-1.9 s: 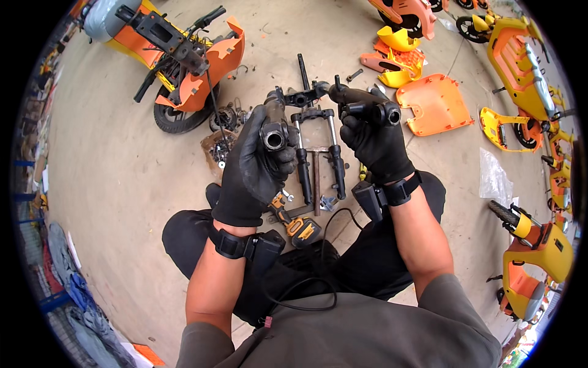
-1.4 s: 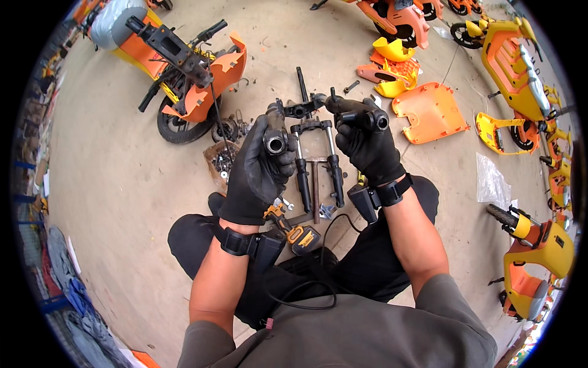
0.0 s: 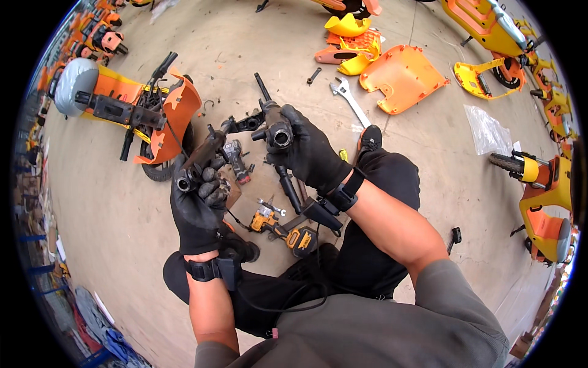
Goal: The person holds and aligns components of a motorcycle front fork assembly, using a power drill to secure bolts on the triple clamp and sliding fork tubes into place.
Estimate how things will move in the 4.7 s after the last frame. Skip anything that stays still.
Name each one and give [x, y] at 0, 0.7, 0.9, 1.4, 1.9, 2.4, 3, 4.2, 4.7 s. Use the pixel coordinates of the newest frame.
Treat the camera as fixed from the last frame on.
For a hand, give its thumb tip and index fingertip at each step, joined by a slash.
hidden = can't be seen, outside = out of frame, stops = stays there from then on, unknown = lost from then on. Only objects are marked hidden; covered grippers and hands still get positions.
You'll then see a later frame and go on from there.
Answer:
black front fork with amber reflectors: [248, 123] [247, 124] [245, 124] [245, 124] [245, 123] [247, 122] [246, 123] [235, 130] [235, 130]
left hand: [177, 160]/[215, 153] [178, 161]/[215, 155] [176, 162]/[215, 156] [180, 163]/[203, 149] [180, 163]/[205, 150] [180, 163]/[206, 150] [180, 164]/[205, 151] [184, 162]/[212, 152] [190, 161]/[212, 147]
right hand: [289, 109]/[269, 122] [289, 105]/[274, 126] [284, 106]/[270, 126] [288, 104]/[273, 125] [267, 150]/[274, 108] [281, 120]/[269, 113] [270, 153]/[273, 108] [294, 103]/[280, 116] [298, 105]/[277, 110]

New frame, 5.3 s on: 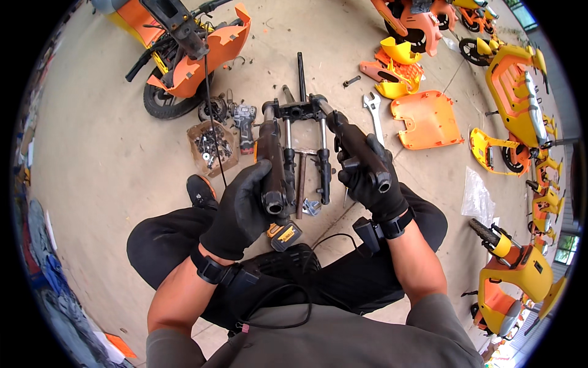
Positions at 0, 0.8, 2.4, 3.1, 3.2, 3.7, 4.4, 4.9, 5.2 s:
black front fork with amber reflectors: [296, 110] [278, 139] [244, 146] [204, 43] [52, 116] hidden [64, 152] [113, 90] [125, 84]
left hand: [258, 159]/[289, 171] [267, 223]/[272, 229] [275, 244]/[257, 225] [273, 245]/[272, 221] [208, 212]/[201, 198] [98, 232]/[98, 236] [116, 175]/[114, 174] [118, 116]/[118, 115] [130, 113]/[129, 110]
right hand: [358, 159]/[351, 138] [329, 191]/[318, 193] [274, 139]/[273, 141] [108, 255]/[112, 197] [52, 215]/[46, 174] [47, 144]/[50, 146] [130, 104]/[132, 107] [156, 61]/[155, 58] [169, 66]/[172, 58]

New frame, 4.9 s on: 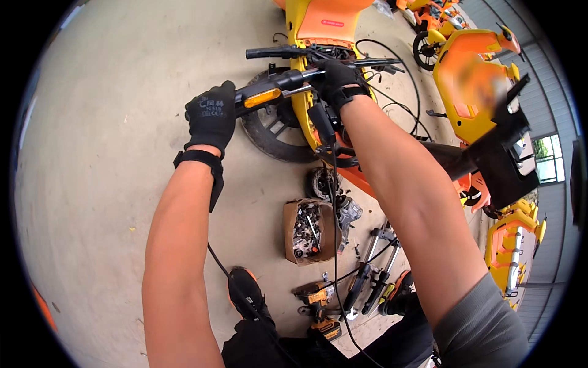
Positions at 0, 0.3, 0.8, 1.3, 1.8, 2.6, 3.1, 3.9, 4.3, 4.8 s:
black front fork with amber reflectors: [303, 80] [318, 91] [332, 96] [358, 101] [363, 99] [370, 98] [369, 104] [352, 102] [346, 109] [346, 109]
left hand: [227, 99]/[227, 96] [242, 109]/[243, 102] [250, 144]/[248, 138] [254, 158]/[246, 147] [251, 146]/[244, 136] [253, 141]/[241, 118] [229, 161]/[212, 144] [240, 145]/[229, 127] [240, 166]/[226, 156] [332, 192]/[319, 172]
right hand: [317, 76]/[317, 70] [324, 96]/[330, 90] [294, 133]/[298, 131] [330, 280]/[329, 267] [337, 293]/[335, 275] [351, 279]/[346, 263] [435, 267]/[427, 242] [458, 292]/[443, 281] [471, 291]/[452, 280] [472, 299]/[465, 290]

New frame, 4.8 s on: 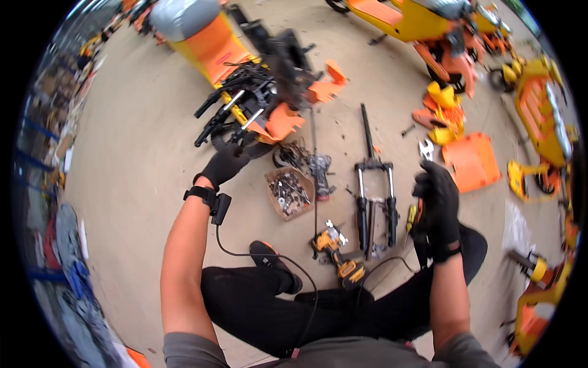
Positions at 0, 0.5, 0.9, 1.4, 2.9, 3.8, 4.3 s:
left hand: [249, 159]/[242, 154] [329, 211]/[321, 202] [343, 212]/[333, 201] [341, 212]/[332, 205] [335, 195]/[334, 183] [354, 209]/[351, 193] [357, 217]/[350, 203]
right hand: [437, 173]/[424, 167] [424, 182]/[417, 182] [410, 197]/[405, 199] [397, 199]/[394, 202] [374, 225]/[375, 230] [357, 238]/[360, 236] [379, 235]/[383, 238]

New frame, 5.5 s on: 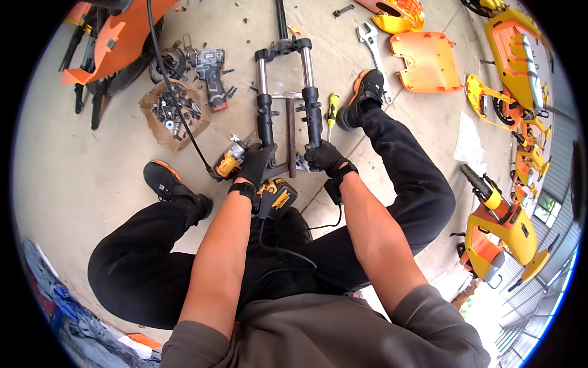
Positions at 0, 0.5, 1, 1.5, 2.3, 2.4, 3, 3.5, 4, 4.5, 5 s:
black front fork with chrome tubes: [285, 57] [283, 55] [282, 92] [280, 84] [281, 84] [281, 84] [283, 83] [280, 84] [282, 79] [286, 54] [286, 35]
left hand: [274, 145]/[272, 149] [273, 142]/[272, 147] [256, 169]/[261, 175] [266, 172]/[273, 178] [274, 173]/[273, 182] [275, 172]/[273, 182] [277, 174]/[275, 184] [275, 174]/[275, 180] [275, 170]/[275, 178] [287, 136]/[281, 140] [286, 114]/[278, 116]
right hand: [305, 154]/[306, 151] [305, 154]/[306, 157] [336, 163]/[309, 169] [324, 163]/[311, 175] [330, 162]/[316, 174] [329, 161]/[317, 173] [329, 162]/[316, 173] [324, 162]/[313, 174] [314, 159]/[311, 164] [313, 129]/[315, 135] [308, 106]/[314, 117]

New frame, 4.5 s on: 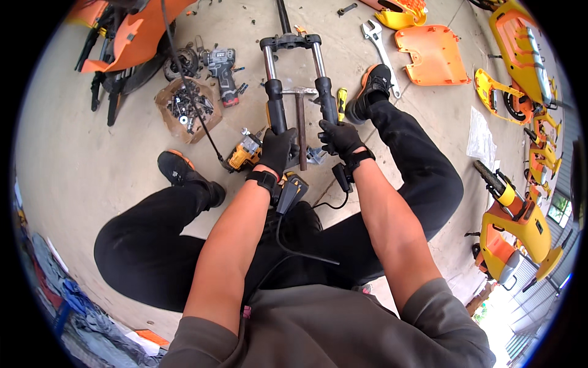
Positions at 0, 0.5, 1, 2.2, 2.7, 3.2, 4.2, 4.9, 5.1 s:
black front fork with chrome tubes: [291, 50] [292, 34] [291, 37] [294, 49] [291, 51] [288, 50] [289, 57] stops
left hand: [295, 128]/[290, 132] [294, 108]/[288, 111] [290, 111]/[285, 116] [288, 113]/[283, 118] [284, 114]/[284, 116] [282, 115]/[280, 118] stops
right hand: [320, 121]/[323, 127] [316, 101]/[322, 111] [319, 98]/[327, 103] [320, 157]/[328, 162] [315, 118]/[319, 118] [311, 119]/[317, 118] [290, 101]/[290, 92] [287, 109]/[284, 92] [286, 105]/[284, 88]

